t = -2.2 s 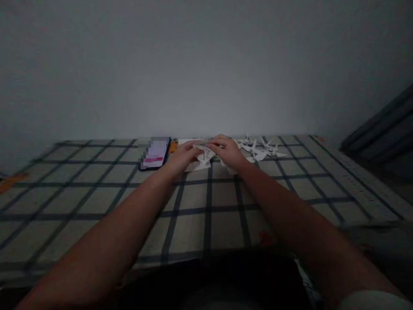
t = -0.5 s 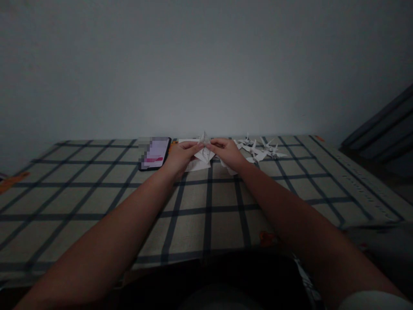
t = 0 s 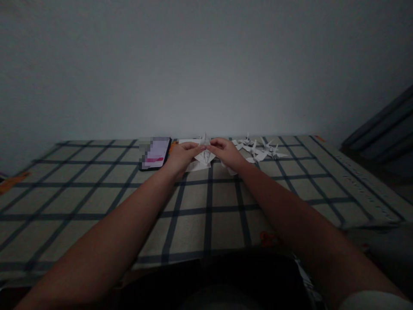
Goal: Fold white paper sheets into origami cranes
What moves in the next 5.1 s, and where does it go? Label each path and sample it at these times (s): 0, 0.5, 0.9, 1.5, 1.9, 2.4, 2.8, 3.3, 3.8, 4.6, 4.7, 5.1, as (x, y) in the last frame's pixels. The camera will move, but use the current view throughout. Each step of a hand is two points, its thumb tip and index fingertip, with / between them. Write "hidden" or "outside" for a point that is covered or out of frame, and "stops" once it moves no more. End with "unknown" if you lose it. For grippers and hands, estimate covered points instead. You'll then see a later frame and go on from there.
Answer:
left hand: (207, 147)/(203, 150) (210, 151)/(203, 155) (209, 148)/(208, 152) (208, 150)/(205, 153) (207, 151)/(205, 155) (208, 152)/(206, 156) (208, 152)/(206, 156) (208, 151)/(205, 155) (208, 145)/(207, 147) (209, 146)/(206, 149) (208, 145)/(207, 148) (206, 148)/(206, 140)
right hand: (206, 147)/(208, 148) (206, 146)/(207, 149) (206, 144)/(211, 150) (209, 141)/(208, 147) (209, 142)/(210, 149) (207, 143)/(207, 148) (210, 139)/(208, 148) (209, 140)/(207, 147) (206, 146)/(211, 147) stops

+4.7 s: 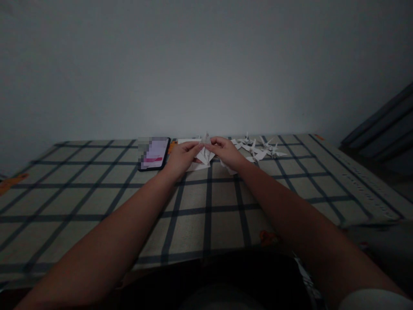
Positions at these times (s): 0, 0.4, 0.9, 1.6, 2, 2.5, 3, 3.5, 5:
left hand: (208, 145)/(206, 148) (205, 147)/(205, 139) (206, 148)/(206, 140) (207, 148)/(203, 148) (207, 148)/(204, 149) (206, 148)/(203, 140) (208, 151)/(204, 140) (209, 151)/(205, 139) (213, 152)/(210, 154)

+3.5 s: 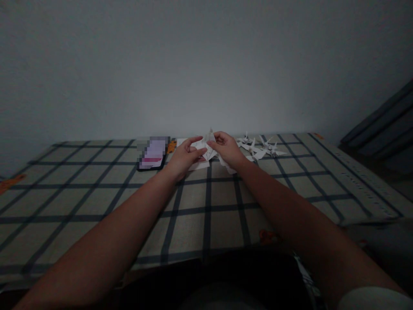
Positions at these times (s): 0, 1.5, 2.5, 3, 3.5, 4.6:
partly folded white origami paper: (207, 146) (207, 146) (202, 147) (202, 148) (201, 148) (202, 154)
left hand: (208, 150)/(204, 138) (213, 151)/(209, 154) (202, 146)/(196, 137) (203, 146)/(196, 134) (203, 146)/(196, 136) (205, 145)/(202, 150)
right hand: (206, 142)/(209, 140) (204, 143)/(208, 141) (204, 144)/(205, 146) (203, 146)/(206, 150) (205, 146)/(207, 150) (204, 147)/(208, 153)

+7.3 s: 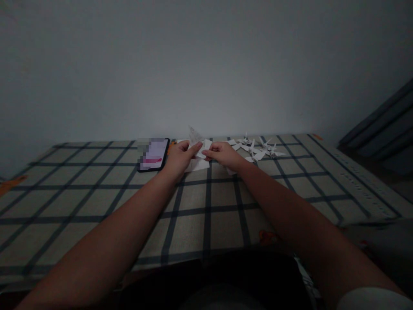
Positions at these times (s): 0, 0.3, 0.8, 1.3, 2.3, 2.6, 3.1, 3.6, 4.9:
partly folded white origami paper: (199, 145) (199, 145) (197, 145) (196, 141) (200, 146) (197, 150) (197, 152) (199, 154) (207, 156)
left hand: (202, 144)/(199, 149) (203, 143)/(201, 149) (198, 141)/(198, 143) (194, 137)/(194, 143) (187, 135)/(197, 142) (196, 148)/(200, 142) (192, 142)/(200, 140) (192, 141)/(203, 142) (199, 142)/(210, 150)
right hand: (201, 152)/(206, 158) (200, 152)/(205, 160) (201, 154)/(204, 160) (205, 144)/(204, 148) (203, 156)/(205, 158) (200, 159)/(198, 151) (200, 160)/(195, 145) (199, 173)/(194, 145) (207, 153)/(201, 151)

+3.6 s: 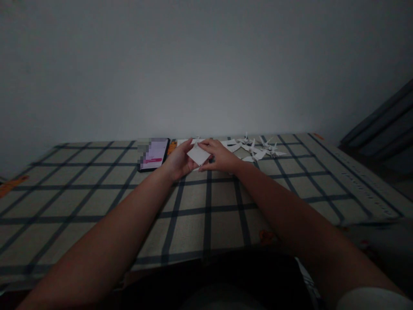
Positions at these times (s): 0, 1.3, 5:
partly folded white origami paper: (199, 154) (207, 156) (199, 159)
left hand: (193, 141)/(203, 142) (199, 142)/(210, 150) (200, 154)/(197, 144)
right hand: (200, 172)/(194, 145) (207, 153)/(202, 151) (204, 158)/(201, 157)

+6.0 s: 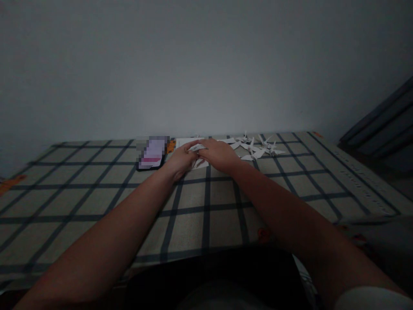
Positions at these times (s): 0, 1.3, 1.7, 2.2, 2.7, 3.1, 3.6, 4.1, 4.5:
partly folded white origami paper: (197, 158) (199, 149) (200, 151) (202, 148) stops
left hand: (202, 157)/(202, 141) (200, 157)/(201, 138) (202, 157)/(202, 136) (204, 154)/(206, 140) (207, 155)/(209, 144) (207, 152)/(208, 146) (208, 153)/(208, 151) stops
right hand: (202, 155)/(199, 155) (203, 149)/(201, 136) (202, 151)/(199, 137) (206, 147)/(200, 138) stops

